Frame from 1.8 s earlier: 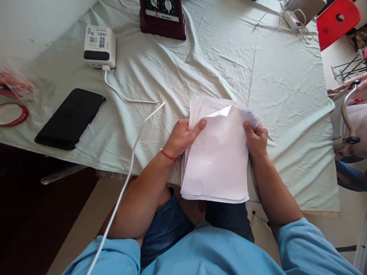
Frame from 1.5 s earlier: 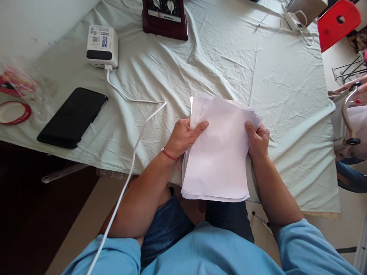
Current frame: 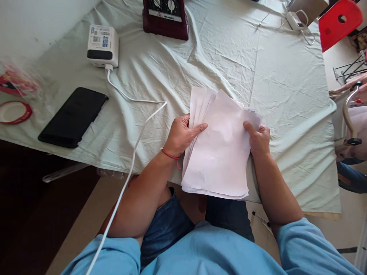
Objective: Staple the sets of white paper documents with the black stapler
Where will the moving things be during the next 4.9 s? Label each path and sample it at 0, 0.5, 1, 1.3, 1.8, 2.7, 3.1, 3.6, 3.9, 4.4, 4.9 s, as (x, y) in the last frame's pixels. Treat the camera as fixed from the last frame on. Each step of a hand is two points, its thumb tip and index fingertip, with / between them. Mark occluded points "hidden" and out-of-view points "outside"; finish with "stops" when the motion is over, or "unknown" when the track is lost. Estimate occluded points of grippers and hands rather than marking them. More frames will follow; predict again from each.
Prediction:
left hand: (212, 125)/(204, 120) (218, 134)/(211, 130) (219, 135)/(212, 133) (217, 128)/(210, 130) (205, 113)/(202, 123) (200, 111)/(194, 120) (199, 112)/(191, 120) (195, 112)/(190, 119) (198, 111)/(191, 113) (203, 109)/(194, 127) (203, 112)/(197, 125)

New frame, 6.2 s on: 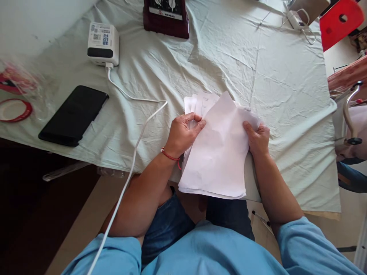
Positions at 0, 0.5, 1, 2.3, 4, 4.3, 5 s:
stack of white paper documents: (217, 147) (216, 146) (217, 145) (179, 126) hidden (200, 125) (220, 130)
left hand: (208, 121)/(202, 125) (206, 122)/(198, 124) (213, 124)/(197, 112) unknown
right hand: (243, 121)/(245, 124) (244, 121)/(246, 123) (247, 120)/(249, 123) (228, 155)/(222, 121) unknown

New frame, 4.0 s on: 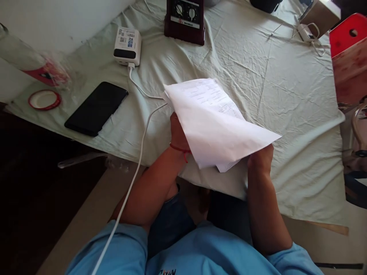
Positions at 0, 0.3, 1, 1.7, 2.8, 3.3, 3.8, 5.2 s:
stack of white paper documents: hidden (208, 126) (228, 132) (234, 141) (241, 109) (250, 124) (243, 128) (242, 168)

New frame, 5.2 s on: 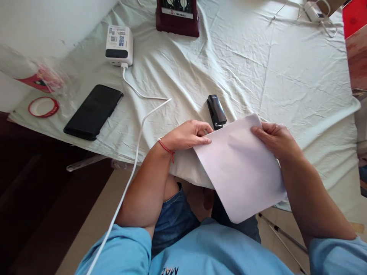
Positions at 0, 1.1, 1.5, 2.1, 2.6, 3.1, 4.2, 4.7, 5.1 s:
stack of white paper documents: (244, 167) (250, 164) (252, 160) (255, 158) (257, 165) (263, 157) (235, 126) (234, 124) (234, 123)
left hand: (214, 143)/(214, 141) (210, 126)/(212, 130) (208, 123)/(215, 109) (207, 125)/(223, 115) (209, 122)/(219, 104) (222, 116)/(222, 120) (207, 111)/(200, 119) (200, 110)/(203, 107) (209, 113)/(204, 115)
right hand: (247, 130)/(248, 136) (250, 129)/(255, 128) (251, 123)/(256, 124) (257, 121)/(259, 122) (268, 136)/(269, 134) (279, 131)/(278, 127) (257, 118)/(257, 117) (257, 117)/(259, 118) (258, 117)/(260, 116)

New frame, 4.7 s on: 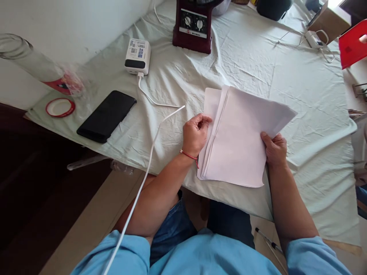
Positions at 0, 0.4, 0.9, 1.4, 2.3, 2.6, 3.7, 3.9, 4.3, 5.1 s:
stack of white paper documents: (239, 137) (238, 136) (240, 137) (238, 136) (238, 136) (237, 135) (243, 147) (240, 150) (237, 153) (229, 154)
left hand: (208, 121)/(210, 118) (216, 124)/(211, 126) (208, 121)/(209, 117) (214, 123)/(211, 122) (219, 124)/(215, 126) (219, 124)/(214, 126) (222, 133)/(231, 136) (223, 131)/(229, 136) (257, 154)/(227, 136) (216, 134)/(213, 139)
right hand: (261, 132)/(262, 133) (262, 132)/(263, 130) (262, 131)/(264, 131) (264, 130)/(266, 132) (270, 128)/(270, 136) (270, 127)/(271, 138) unknown

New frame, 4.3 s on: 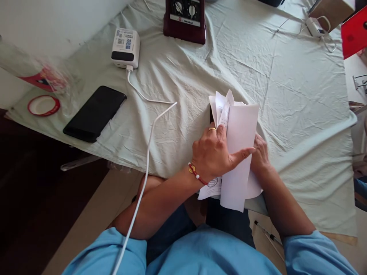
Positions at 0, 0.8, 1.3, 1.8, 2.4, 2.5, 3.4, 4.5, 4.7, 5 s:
stack of white paper documents: (234, 149) (226, 150) (228, 145) (228, 145) (234, 150) stops
left hand: (254, 150)/(224, 132) (212, 130)/(209, 135) (211, 125)/(195, 112) (219, 121)/(201, 115) (219, 126)/(219, 125) (216, 126)/(215, 122) unknown
right hand: (237, 140)/(238, 141) (245, 135)/(237, 125) (250, 130)/(247, 121) (244, 129)/(257, 115) (257, 127)/(253, 129) (253, 129)/(250, 131) (250, 129)/(249, 133) stops

